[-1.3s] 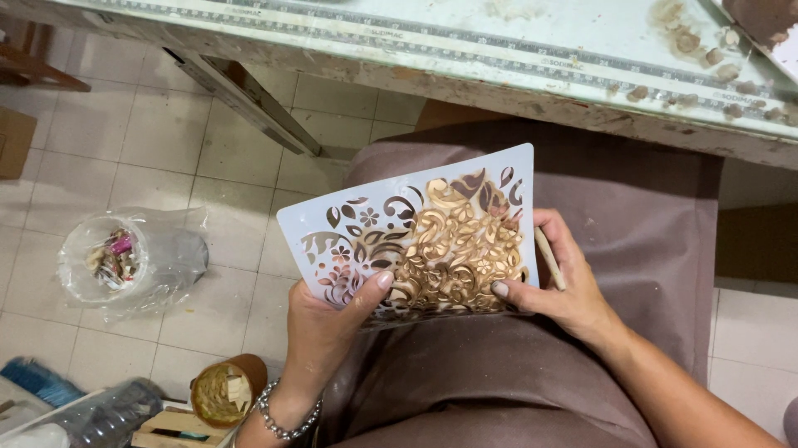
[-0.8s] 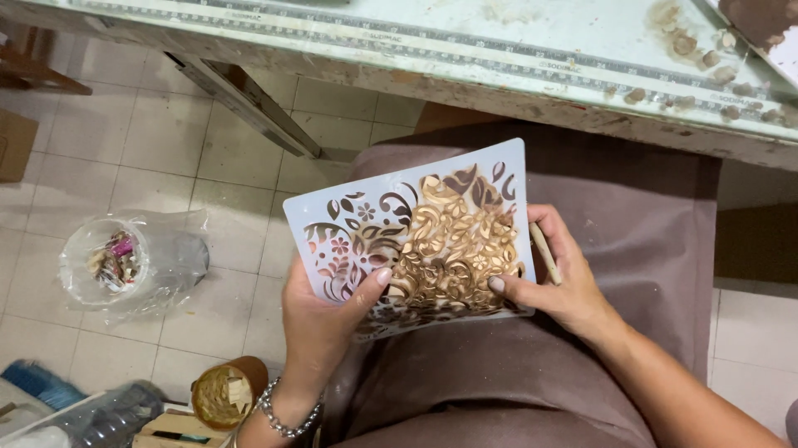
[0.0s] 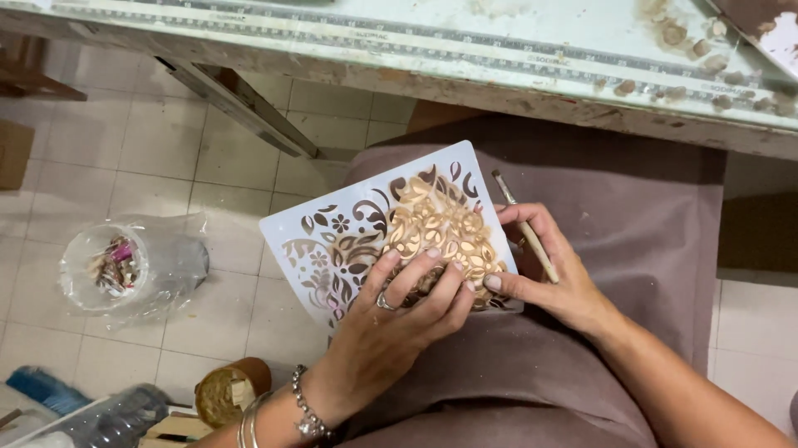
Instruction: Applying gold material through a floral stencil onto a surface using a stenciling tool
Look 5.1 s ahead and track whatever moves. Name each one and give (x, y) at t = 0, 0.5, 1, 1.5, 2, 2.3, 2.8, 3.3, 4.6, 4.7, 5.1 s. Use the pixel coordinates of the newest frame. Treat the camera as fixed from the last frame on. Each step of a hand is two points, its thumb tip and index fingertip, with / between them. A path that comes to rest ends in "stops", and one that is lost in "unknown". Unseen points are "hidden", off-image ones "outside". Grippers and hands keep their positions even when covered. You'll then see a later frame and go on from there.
white floral stencil sheet: (389, 239) (384, 243) (380, 251) (383, 248) (372, 250) (372, 250) (373, 250) (371, 249) (373, 243) (372, 252) (372, 257)
wooden-handled stencil brush: (526, 228) (513, 228) (518, 230) (565, 226) (586, 311) (569, 336) (557, 331) (555, 326) outside outside (766, 100)
left hand: (436, 306)/(469, 286) (437, 309)/(461, 293) (434, 313)/(462, 299) (438, 309)/(477, 292) (436, 307)/(471, 290) (440, 307)/(469, 289) (440, 305)/(468, 288) (438, 306)/(468, 289) (473, 302)/(476, 289) (468, 304)/(475, 292) (434, 307)/(467, 298)
right hand: (491, 280)/(499, 224) (478, 287)/(489, 222) (478, 293)/(495, 220) (524, 254)/(533, 208) (551, 304)/(551, 288) (530, 319)/(536, 309) (521, 313)/(525, 306) (522, 311)/(525, 301) outside outside (738, 56)/(715, 69)

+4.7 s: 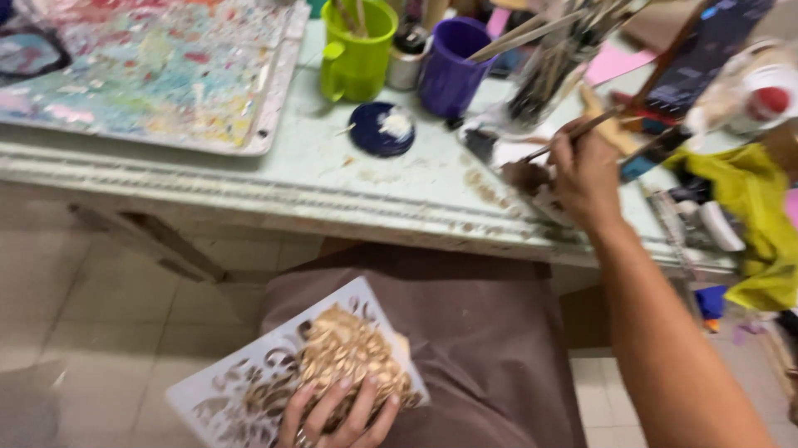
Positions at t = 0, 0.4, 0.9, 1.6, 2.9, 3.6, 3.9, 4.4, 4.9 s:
wooden-handled stencil brush: (564, 139) (541, 237) (455, 343) (487, 427) (462, 426) (533, 221) (500, 200) (510, 282) (462, 414)
left hand: (389, 406)/(393, 393) (360, 416)/(387, 400) (365, 418)/(394, 397) (362, 422)/(393, 400) (362, 422)/(391, 398) (373, 423)/(390, 398) (370, 424)/(386, 401) (359, 415)/(386, 394) (362, 417)/(389, 392)
right hand: (559, 137)/(559, 142) (521, 213)/(513, 219) (441, 363)/(430, 341) (458, 422)/(458, 404) (432, 414)/(435, 400) (505, 223)/(509, 220) (478, 207)/(482, 209) (488, 283)/(492, 275) (430, 407)/(435, 401)

